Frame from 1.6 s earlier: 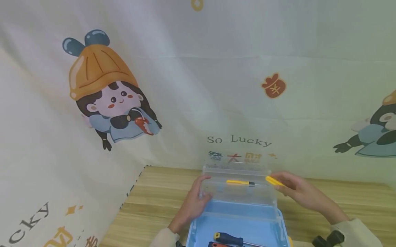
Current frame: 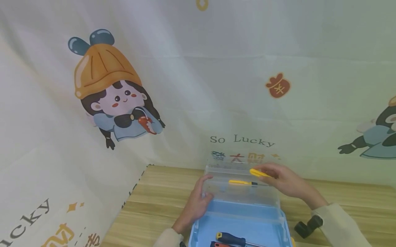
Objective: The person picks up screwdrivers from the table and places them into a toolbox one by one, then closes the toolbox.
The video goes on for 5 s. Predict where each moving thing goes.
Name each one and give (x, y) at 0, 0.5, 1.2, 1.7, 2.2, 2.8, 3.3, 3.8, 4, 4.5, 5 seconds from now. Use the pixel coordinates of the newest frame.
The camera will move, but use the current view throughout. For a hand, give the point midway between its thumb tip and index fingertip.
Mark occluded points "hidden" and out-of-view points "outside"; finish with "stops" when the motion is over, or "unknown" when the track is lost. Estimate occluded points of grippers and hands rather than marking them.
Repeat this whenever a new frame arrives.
small yellow screwdriver: (264, 175) (255, 176) (249, 174) (247, 173) (246, 173) (244, 176) (244, 177) (244, 177) (244, 177) (242, 179) (245, 179)
right hand: (247, 171) (239, 172) (233, 170) (231, 169) (231, 169) (230, 173) (229, 172) (229, 172) (229, 172) (230, 172) (232, 170)

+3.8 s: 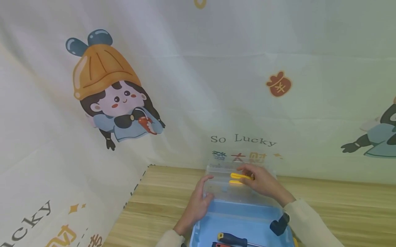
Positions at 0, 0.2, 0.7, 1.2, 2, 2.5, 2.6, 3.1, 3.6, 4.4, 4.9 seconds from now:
right hand: (230, 172) (230, 172) (231, 172) (233, 170) (243, 168) (256, 171) (258, 171) (271, 180) (281, 191) (285, 216) (284, 223)

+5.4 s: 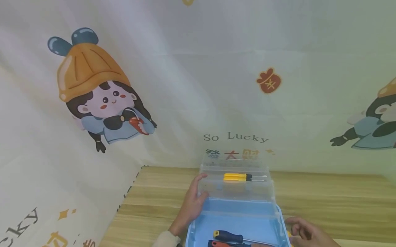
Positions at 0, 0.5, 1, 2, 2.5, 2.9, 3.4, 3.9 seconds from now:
small yellow screwdriver: (290, 237) (291, 237) (291, 237) (291, 234) (294, 237) (295, 235) (298, 234) (300, 230)
right hand: (277, 222) (277, 223) (276, 223) (277, 222) (278, 221) (278, 217) (280, 215) (280, 209)

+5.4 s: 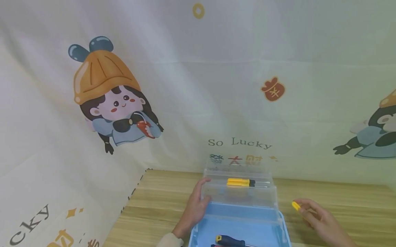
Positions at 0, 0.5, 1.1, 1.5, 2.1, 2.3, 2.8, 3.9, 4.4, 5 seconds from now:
small yellow screwdriver: (302, 213) (300, 204) (297, 197) (295, 192) (292, 189) (290, 188) (285, 185) (274, 175) (265, 172) (253, 172)
right hand: (284, 199) (284, 192) (281, 186) (279, 182) (276, 179) (274, 178) (270, 175) (259, 167) (249, 165) (238, 166)

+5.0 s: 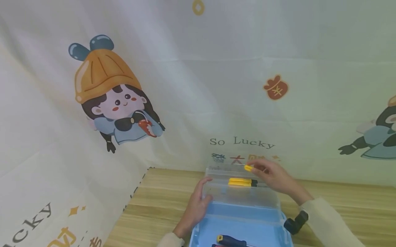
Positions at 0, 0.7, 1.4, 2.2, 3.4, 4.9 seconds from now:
small yellow screwdriver: (255, 172) (248, 171) (244, 171) (242, 172) (241, 175) (239, 177)
right hand: (240, 165) (233, 166) (230, 166) stops

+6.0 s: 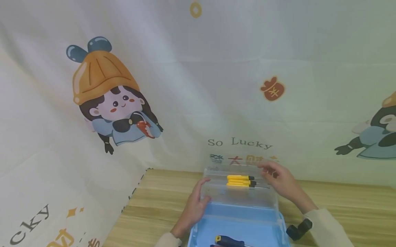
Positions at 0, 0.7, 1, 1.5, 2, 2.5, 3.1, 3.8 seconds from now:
left hand: (205, 182) (204, 179) (203, 177) (194, 174) (191, 173) (191, 171) (190, 170) unknown
right hand: (250, 167) (265, 172) (267, 176) (268, 179) (268, 177) (268, 172) (270, 170) (269, 167)

